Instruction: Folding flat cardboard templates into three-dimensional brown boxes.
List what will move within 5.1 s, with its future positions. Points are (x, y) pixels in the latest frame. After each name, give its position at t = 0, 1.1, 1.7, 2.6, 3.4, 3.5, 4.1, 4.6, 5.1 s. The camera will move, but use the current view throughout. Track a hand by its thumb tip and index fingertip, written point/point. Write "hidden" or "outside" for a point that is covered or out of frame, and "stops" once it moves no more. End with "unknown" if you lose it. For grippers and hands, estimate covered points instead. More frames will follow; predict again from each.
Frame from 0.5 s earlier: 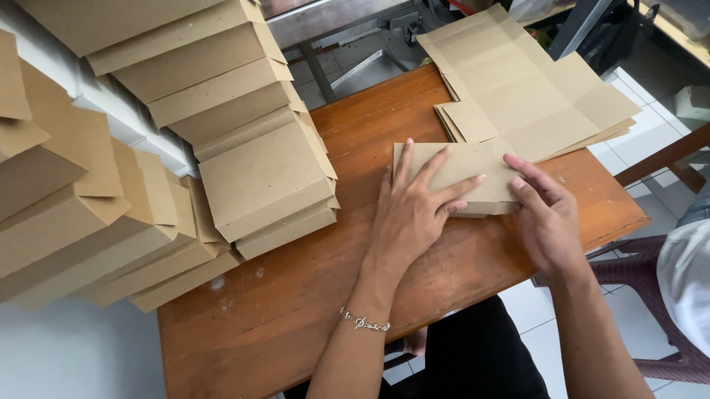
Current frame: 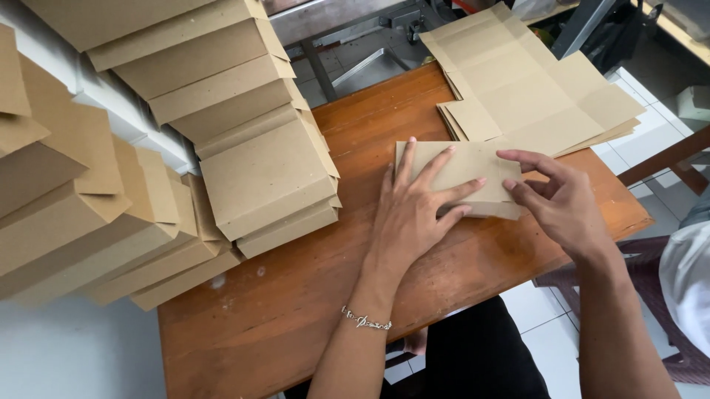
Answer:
small brown cardboard box: (455, 177) (454, 177) (450, 177) (447, 172) (448, 174) (449, 172) (445, 177) (446, 183) (439, 184)
left hand: (470, 209)/(484, 183) (463, 211)/(478, 178) (423, 185)/(462, 163) (417, 184)/(451, 159) (404, 217)/(440, 187) (398, 215)/(440, 188) (399, 202)/(436, 179) (401, 223)/(433, 194) (409, 229)/(433, 195)
right hand: (504, 181)/(497, 158) (505, 195)/(513, 172) (495, 192)/(504, 175) (497, 192)/(490, 175) (405, 220)/(461, 174) (405, 218)/(460, 174) (418, 229)/(445, 169) (442, 247)/(447, 173) (438, 238)/(444, 172)

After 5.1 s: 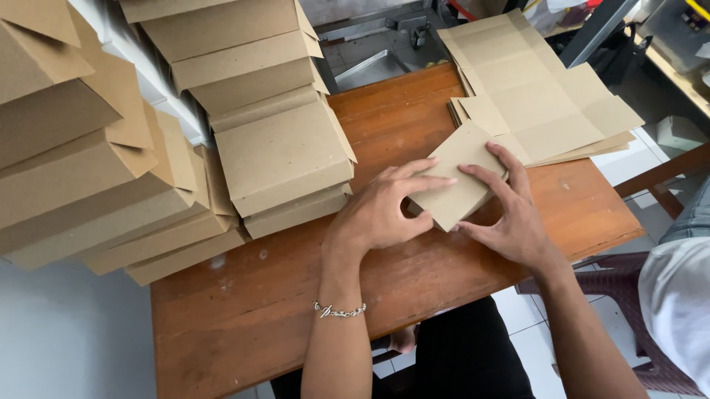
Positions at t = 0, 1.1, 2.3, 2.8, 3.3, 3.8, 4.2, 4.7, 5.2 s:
small brown cardboard box: (457, 175) (459, 157) (458, 153) (453, 151) (453, 149) (456, 151) (453, 151) (456, 152) (485, 138)
left hand: (426, 217)/(451, 186) (419, 180)/(422, 141) (422, 171)/(409, 155) (406, 178)/(410, 179) (406, 175)/(411, 184) (406, 178)/(410, 186) (407, 180)/(408, 185) (416, 160)/(411, 170) (453, 157)/(430, 156)
right hand: (450, 230)/(461, 165) (495, 191)/(504, 160) (502, 188)/(510, 161) (494, 178)/(497, 167) (492, 177)/(492, 172) (493, 179)/(490, 180) (492, 181)/(489, 180) (494, 180)/(494, 180) (532, 173)/(517, 189)

